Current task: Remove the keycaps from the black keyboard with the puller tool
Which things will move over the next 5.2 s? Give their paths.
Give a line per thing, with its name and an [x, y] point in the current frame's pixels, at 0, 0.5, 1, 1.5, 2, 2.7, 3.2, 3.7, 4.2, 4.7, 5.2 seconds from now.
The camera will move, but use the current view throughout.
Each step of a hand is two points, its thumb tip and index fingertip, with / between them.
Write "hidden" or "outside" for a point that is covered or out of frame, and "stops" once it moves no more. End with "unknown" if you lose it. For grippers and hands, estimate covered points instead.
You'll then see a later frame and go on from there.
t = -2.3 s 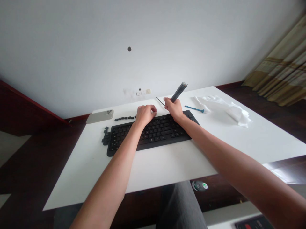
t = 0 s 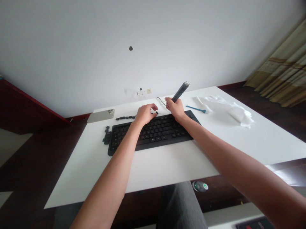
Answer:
dark keycap puller tool: [180, 93] [179, 93] [179, 93] [179, 93] [170, 96] [163, 106] [162, 110] [165, 106] [166, 103] [166, 103] [176, 95]
left hand: [156, 114]/[157, 111] [156, 114]/[159, 113] [155, 112]/[157, 113] [155, 110]/[156, 112] [161, 117]/[162, 116] [162, 119]/[162, 119] stops
right hand: [166, 99]/[170, 105] [166, 99]/[170, 105] [166, 100]/[171, 106] [166, 99]/[170, 106] [165, 99]/[169, 107] [164, 110]/[169, 113] [162, 115]/[168, 117] [160, 114]/[170, 117] [163, 112]/[169, 117] [162, 110]/[170, 115] [167, 104]/[172, 111]

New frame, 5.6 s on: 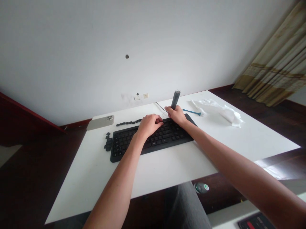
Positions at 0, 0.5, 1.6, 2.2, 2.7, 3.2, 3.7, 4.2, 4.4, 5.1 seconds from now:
dark keycap puller tool: [175, 101] [177, 100] [167, 109] [176, 108] [173, 109] [166, 105] stops
black keycap: hidden hidden [159, 114] [138, 115] [123, 116] [125, 116] [140, 101] [142, 96] stops
pair of black keycaps: [119, 125] [119, 125] [119, 125] [119, 125] [119, 125] [119, 125] [119, 125] [119, 125] [118, 124] [121, 114]
left hand: [162, 123]/[162, 122] [161, 123]/[163, 122] [159, 115]/[159, 113] [135, 120]/[136, 119] [122, 116]/[122, 115] [125, 116]/[125, 116] [120, 126]/[120, 123] [122, 126]/[123, 124] [121, 126]/[123, 125] [123, 116]/[124, 115]
right hand: [165, 108]/[171, 114] [166, 107]/[172, 113] [161, 112]/[161, 113] [177, 109]/[177, 109] [174, 107]/[174, 106] [126, 117]/[123, 116] [143, 102]/[140, 102] [145, 97]/[142, 97] stops

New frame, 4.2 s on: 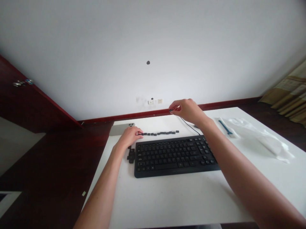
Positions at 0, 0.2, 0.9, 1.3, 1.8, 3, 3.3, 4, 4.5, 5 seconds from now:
black keycap: [171, 111] [171, 110] [171, 111] [175, 108] stops
pair of black keycaps: [141, 134] [140, 134] [142, 123] [143, 123] hidden hidden hidden hidden [141, 124] [141, 124]
pair of black keycaps: [147, 134] [147, 134] [147, 134] [147, 134] [148, 134] [149, 122] [148, 122] [147, 122] [147, 123] hidden
left hand: [143, 137]/[144, 134] [143, 136]/[144, 135] [143, 125]/[144, 123] [143, 124]/[143, 122] [147, 137]/[148, 132] [149, 123]/[149, 123] [148, 124]/[148, 123] [146, 125]/[147, 124] [145, 121]/[145, 119] [154, 137]/[154, 133]
right hand: [173, 112]/[170, 111] [173, 111]/[170, 110] [174, 111]/[171, 110] [177, 109]/[174, 108] [175, 109]/[173, 107] [176, 108]/[174, 108] [176, 108]/[174, 108] [177, 107]/[175, 107] stops

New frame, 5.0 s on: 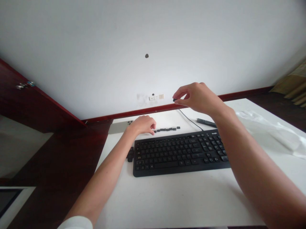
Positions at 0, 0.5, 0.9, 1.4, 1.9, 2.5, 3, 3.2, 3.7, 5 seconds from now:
pair of black keycaps: [154, 131] [155, 130] [155, 117] [152, 118] [153, 119] hidden hidden hidden hidden hidden
pair of black keycaps: [160, 130] [160, 130] [160, 130] [160, 130] [160, 130] [161, 130] [161, 130] [159, 117] [159, 117] hidden
left hand: [154, 135]/[154, 130] [153, 131]/[153, 130] [155, 119]/[155, 117] [152, 120]/[152, 119] [152, 121]/[153, 120] [163, 134]/[162, 128] [160, 132]/[160, 130] [160, 120]/[159, 119] [158, 120]/[159, 119] [169, 131]/[167, 128]

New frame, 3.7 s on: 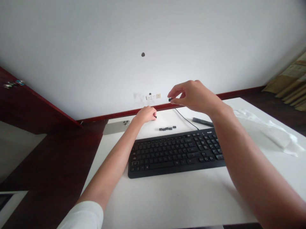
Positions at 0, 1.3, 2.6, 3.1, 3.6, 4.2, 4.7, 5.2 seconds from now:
pair of black keycaps: [163, 129] [163, 128] [162, 117] [161, 116] hidden hidden hidden hidden
pair of black keycaps: [169, 128] [169, 128] [169, 128] [169, 128] [169, 128] [169, 122] [169, 116] [166, 116]
left hand: [154, 120]/[155, 118] [165, 131]/[163, 127] [160, 118]/[162, 118] [159, 118]/[159, 117] [170, 131]/[168, 126] [169, 124]/[168, 123] [167, 117]/[167, 117] [169, 118]/[168, 116]
right hand: [171, 101]/[169, 99] [173, 101]/[170, 99] [175, 99]/[173, 96] [176, 98]/[174, 96] [177, 99]/[173, 96] [178, 98]/[175, 95] stops

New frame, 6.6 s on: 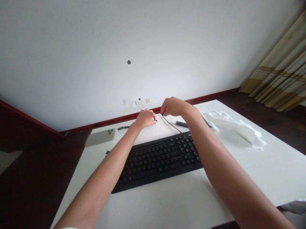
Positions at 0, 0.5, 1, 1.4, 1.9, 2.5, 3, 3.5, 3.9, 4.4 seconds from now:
dark keycap puller tool: [184, 125] [184, 125] [184, 125] [184, 125] [184, 125] [184, 125] [184, 125] [197, 133] [195, 106] [190, 126]
black keycap: [163, 114] [160, 119] stops
black keyboard cable: [171, 124] [171, 124] [171, 124] [169, 125] [176, 123] [176, 124] [179, 127] stops
left hand: [155, 122]/[155, 121] [133, 125]/[134, 126] [122, 134]/[124, 135] [124, 135]/[125, 136] [124, 136]/[125, 137] [126, 138]/[128, 140] [130, 140]/[132, 142] [151, 134]/[152, 136] [166, 139]/[167, 137] [167, 138]/[164, 130]
right hand: [166, 115]/[161, 114] [163, 119]/[159, 119] [162, 122]/[159, 121] [166, 119]/[165, 117] [179, 118]/[179, 117] [181, 116]/[186, 117] [197, 122]/[198, 120] [204, 134]/[195, 129] [197, 112]/[195, 109] [175, 126]/[176, 123]

